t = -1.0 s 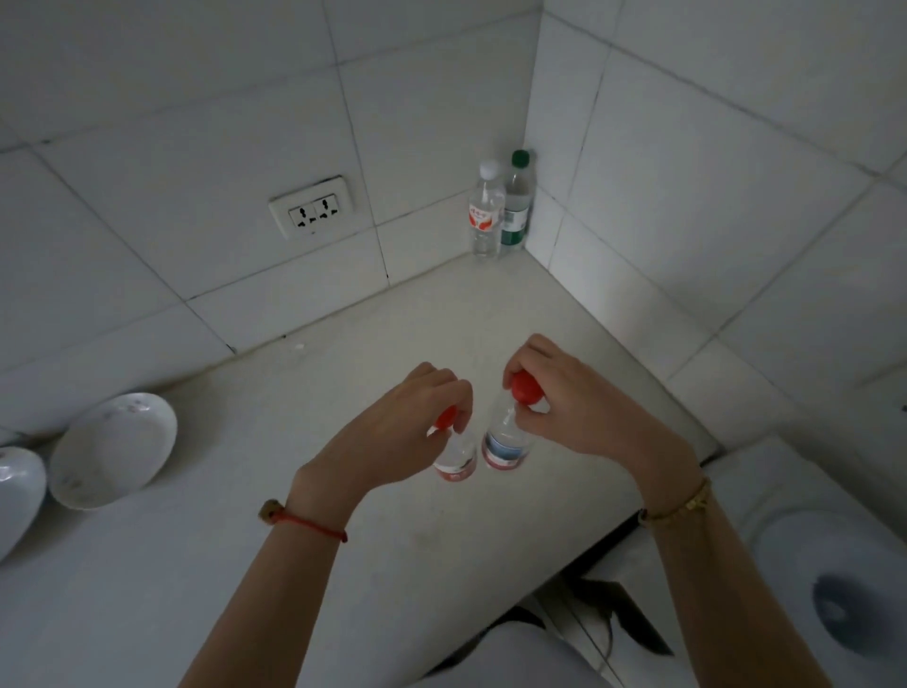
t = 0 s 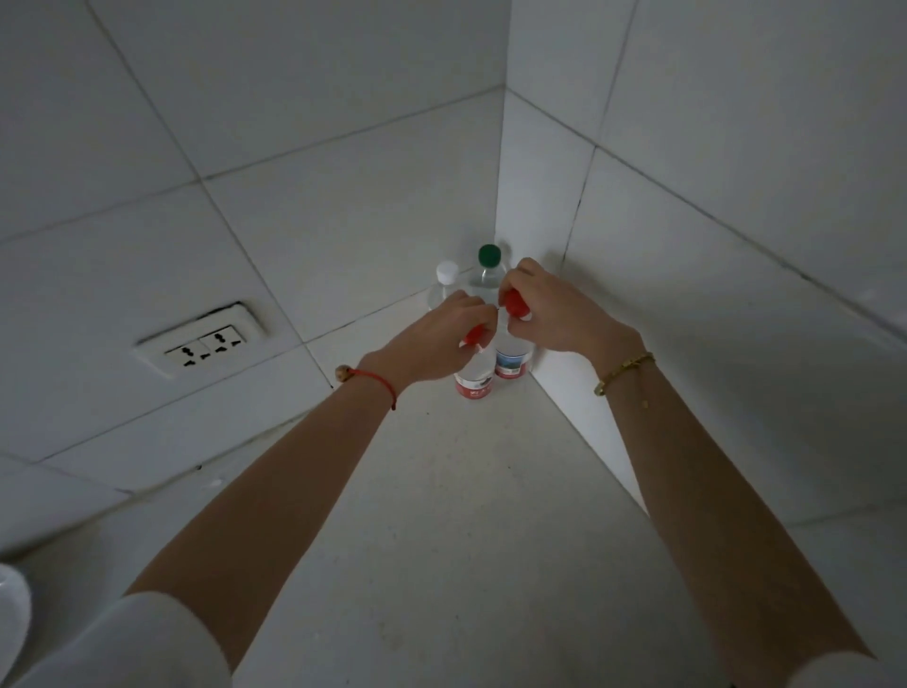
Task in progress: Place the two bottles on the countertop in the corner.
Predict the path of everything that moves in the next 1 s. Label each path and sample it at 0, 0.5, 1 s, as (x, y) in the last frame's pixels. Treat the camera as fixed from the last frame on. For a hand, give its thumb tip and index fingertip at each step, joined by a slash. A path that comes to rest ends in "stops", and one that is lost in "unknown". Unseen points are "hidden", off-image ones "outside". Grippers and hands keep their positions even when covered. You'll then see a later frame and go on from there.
left hand: (477, 338)/(482, 343) (468, 313)/(480, 319) (479, 327)/(500, 304)
right hand: (511, 322)/(505, 301) (511, 307)/(510, 293) (512, 317)/(504, 274)

